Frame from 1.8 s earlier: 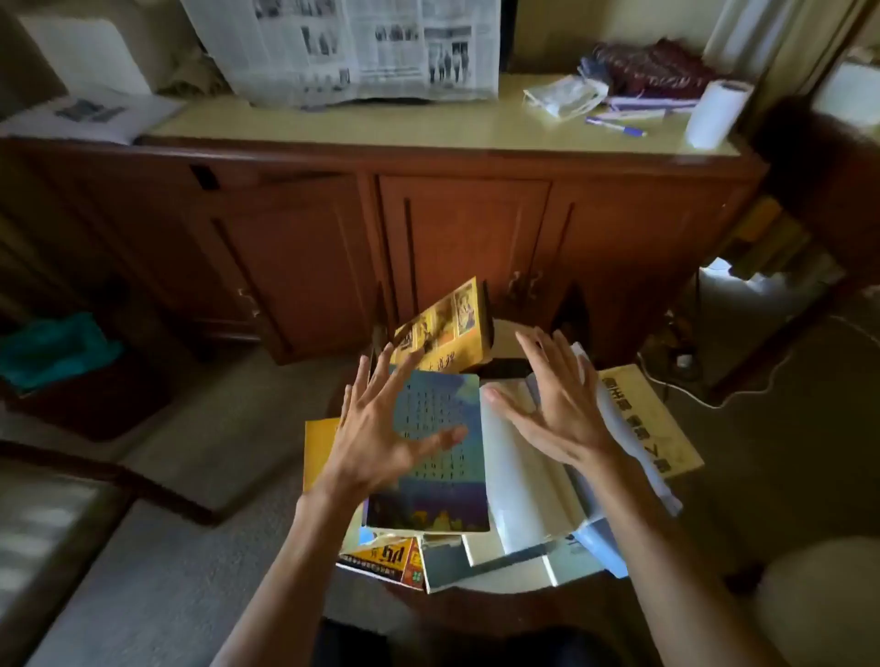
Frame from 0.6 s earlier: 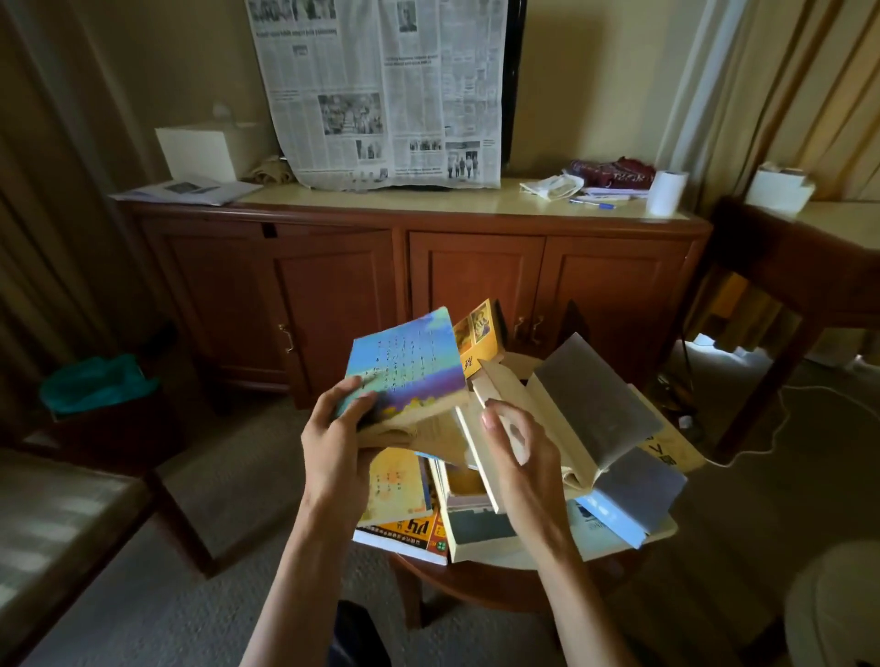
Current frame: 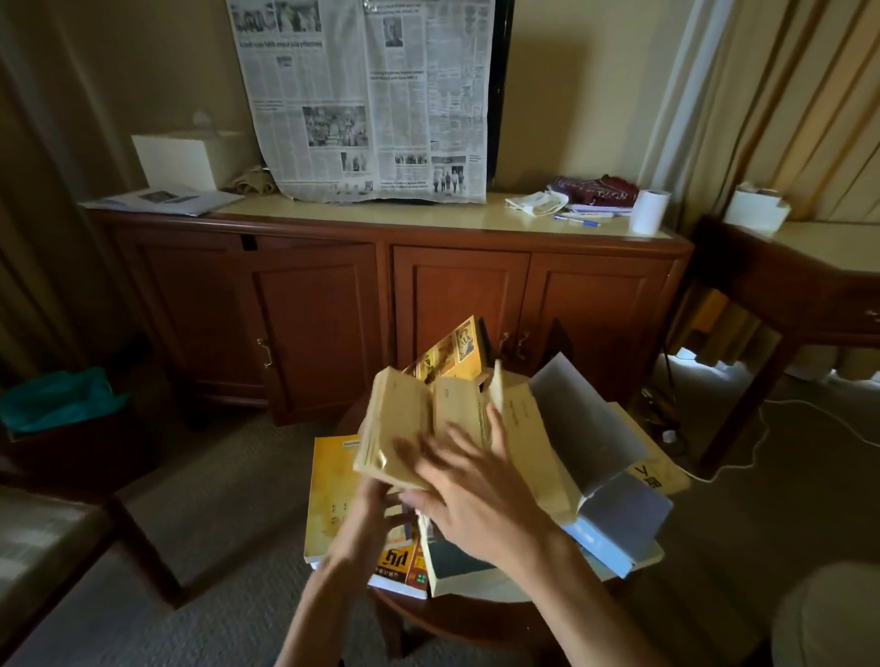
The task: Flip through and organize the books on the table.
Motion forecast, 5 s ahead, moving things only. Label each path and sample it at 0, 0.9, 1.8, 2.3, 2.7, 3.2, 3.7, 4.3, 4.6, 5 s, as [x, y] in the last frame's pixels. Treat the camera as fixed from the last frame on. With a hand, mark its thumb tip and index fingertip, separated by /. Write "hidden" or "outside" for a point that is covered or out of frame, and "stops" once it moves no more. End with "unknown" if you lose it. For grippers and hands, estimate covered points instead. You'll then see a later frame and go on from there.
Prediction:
blue and purple paperback: [454, 429] [449, 447] [455, 450] [455, 440] [451, 455] [453, 447] stops
left hand: [387, 449]/[422, 451] [392, 468]/[404, 427] [398, 460]/[413, 431] [408, 457]/[409, 421] [404, 460]/[412, 427] [411, 457]/[408, 428] [414, 431]/[409, 424] [410, 468]/[396, 430] stops
right hand: [403, 490]/[403, 434] [515, 481]/[507, 426] [471, 473]/[475, 445] [439, 510]/[438, 453] [498, 475]/[490, 428] [471, 483]/[461, 428] [448, 501]/[444, 461] [476, 511]/[471, 470] [477, 505]/[469, 460] [476, 497]/[470, 459]

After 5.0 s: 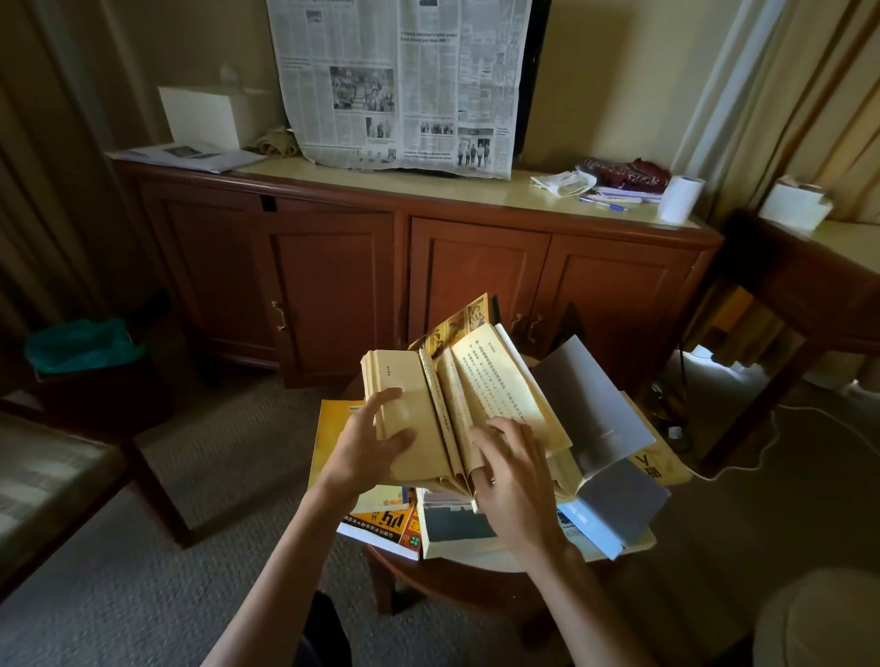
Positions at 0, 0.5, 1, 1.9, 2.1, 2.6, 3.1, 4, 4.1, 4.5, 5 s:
blue and purple paperback: [458, 413] [457, 421] [456, 429] [466, 424] [465, 424] [465, 424] [465, 432] [471, 421] [474, 419] [475, 433] [467, 437]
left hand: [413, 433]/[402, 394] [411, 436]/[402, 396] [412, 438]/[410, 389] [420, 432]/[411, 383] [421, 432]/[412, 382] [421, 435]/[415, 383] [421, 437]/[417, 381] [424, 393]/[403, 370] [413, 394]/[396, 368] [417, 414]/[412, 374] [410, 419]/[415, 385]
right hand: [474, 468]/[471, 430] [509, 458]/[491, 410] [459, 390]/[464, 358] [479, 483]/[463, 443] [482, 487]/[478, 466] [491, 484]/[481, 447] [462, 392]/[469, 363] [447, 482]/[451, 420] [469, 470]/[470, 413] [520, 502]/[521, 454] [478, 413]/[479, 368]

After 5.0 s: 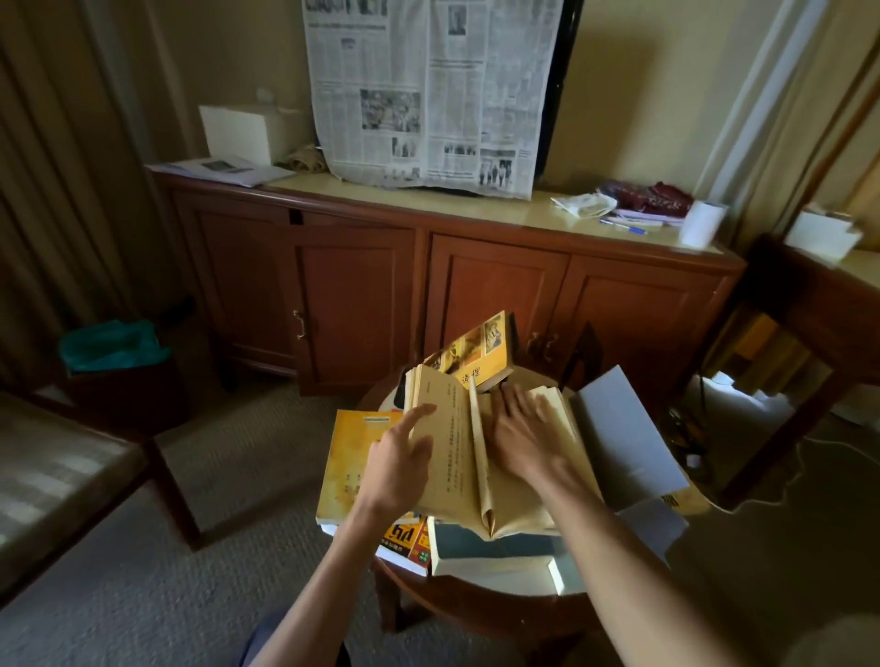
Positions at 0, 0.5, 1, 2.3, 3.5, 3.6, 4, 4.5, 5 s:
blue and purple paperback: [481, 454] [490, 452] [487, 456] [492, 455] [525, 427] [521, 433] [494, 478] [478, 535] [492, 467]
left hand: [426, 433]/[431, 399] [428, 431]/[430, 402] [427, 432]/[429, 393] [440, 431]/[412, 385] [514, 445]/[521, 438] [516, 442]/[526, 440] [476, 456]/[488, 455] [465, 543]/[483, 520] [474, 480]/[491, 450]
right hand: [492, 430]/[495, 385] [485, 518]/[494, 468] [538, 509]/[556, 457] [554, 478]/[580, 443] [537, 485]/[565, 424] [543, 461]/[539, 431] [551, 437]/[521, 435] [551, 426]/[521, 434] [546, 405]/[537, 392]

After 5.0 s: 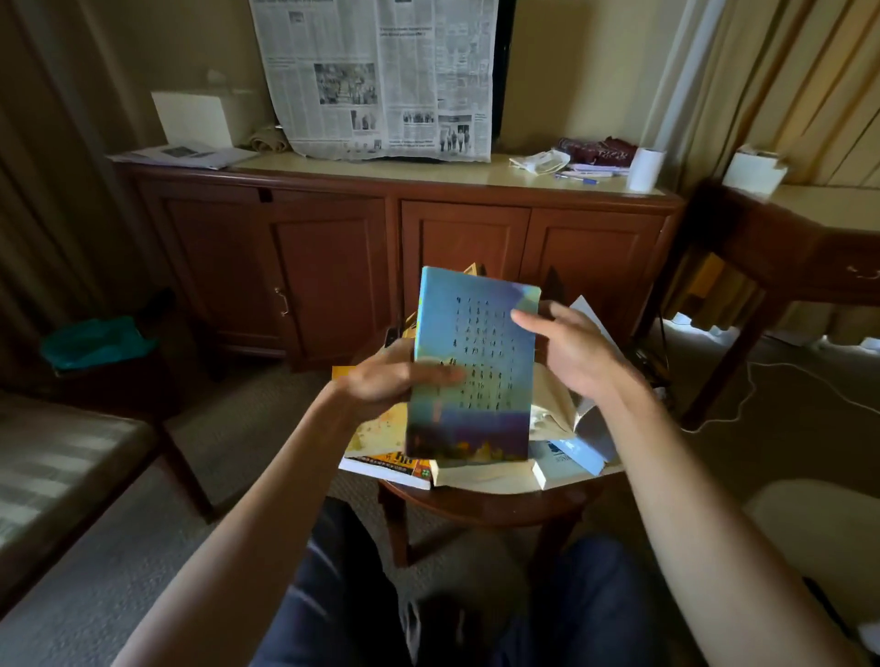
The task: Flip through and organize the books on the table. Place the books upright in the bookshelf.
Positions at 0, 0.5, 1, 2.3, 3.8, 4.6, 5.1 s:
blue and purple paperback: [473, 366] [492, 367] [485, 370] [485, 370] [485, 370] [476, 365] [465, 249]
yellow book with cover pictures: [411, 322] [411, 322] [444, 288] [436, 271] [398, 293] stops
left hand: [460, 378]/[472, 358] [481, 363]/[475, 351] [466, 346]/[448, 328] [441, 280]/[440, 266] [405, 242]/[409, 246] [407, 253]/[414, 238] [405, 257]/[411, 237]
right hand: [513, 315]/[506, 309] [511, 345]/[512, 339] [470, 299]/[483, 308] [476, 284]/[456, 246] [396, 259]/[397, 266] [455, 332]/[477, 321] [461, 220]/[481, 217]

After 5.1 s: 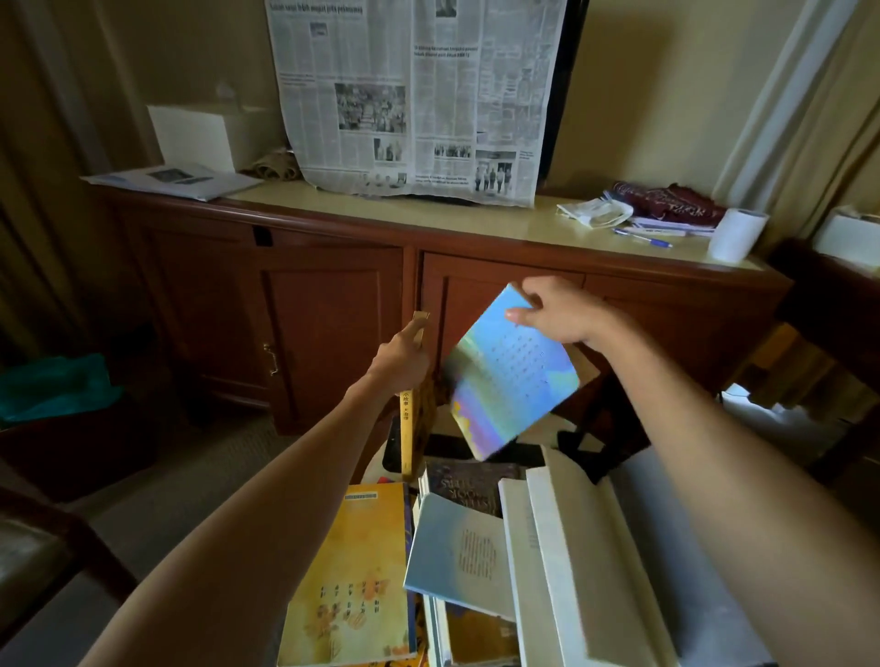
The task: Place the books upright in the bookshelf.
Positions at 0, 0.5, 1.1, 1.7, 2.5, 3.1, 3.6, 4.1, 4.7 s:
blue and purple paperback: [512, 371] [477, 357] [438, 383] [457, 407] stops
gray-covered book with white pages: [591, 564] [591, 564] [591, 564] [591, 564] [591, 564] [668, 662] [629, 652] [638, 637] [632, 627]
left hand: [421, 347]/[432, 317] [455, 372]/[439, 350] [457, 372]/[438, 342] [420, 354]/[428, 321] [450, 431]/[464, 427] [544, 626]/[528, 565] [477, 584]/[487, 564] [522, 591]/[531, 519] [519, 594]/[513, 526]
right hand: [505, 313]/[535, 314] [468, 318]/[451, 320] [435, 321]/[439, 329] [444, 362]/[441, 362] [582, 424]/[571, 424] [625, 642]/[668, 560] outside/[619, 620] [607, 666]/[634, 570] outside/[670, 585]

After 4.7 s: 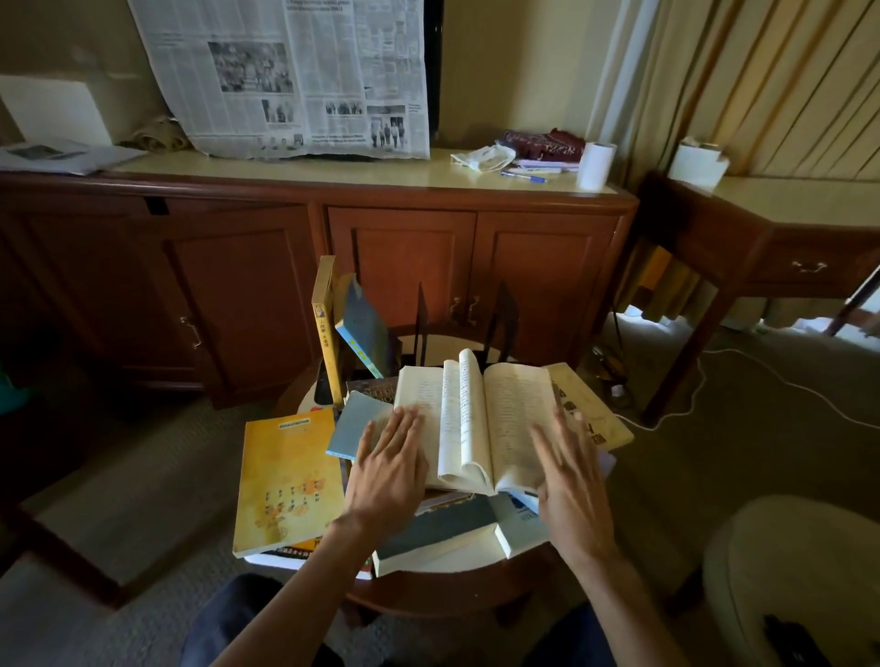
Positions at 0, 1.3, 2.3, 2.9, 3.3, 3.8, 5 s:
left hand: [423, 451]/[419, 409] [427, 455]/[422, 415] [428, 457]/[425, 415] [431, 470]/[423, 422] [437, 468]/[427, 419] [429, 471]/[423, 422] [432, 464]/[424, 423]
right hand: [541, 487]/[536, 424] [486, 474]/[505, 427] [505, 461]/[522, 423] [488, 385]/[507, 364] [501, 512]/[518, 456] [465, 488]/[469, 427] [509, 401]/[525, 377]

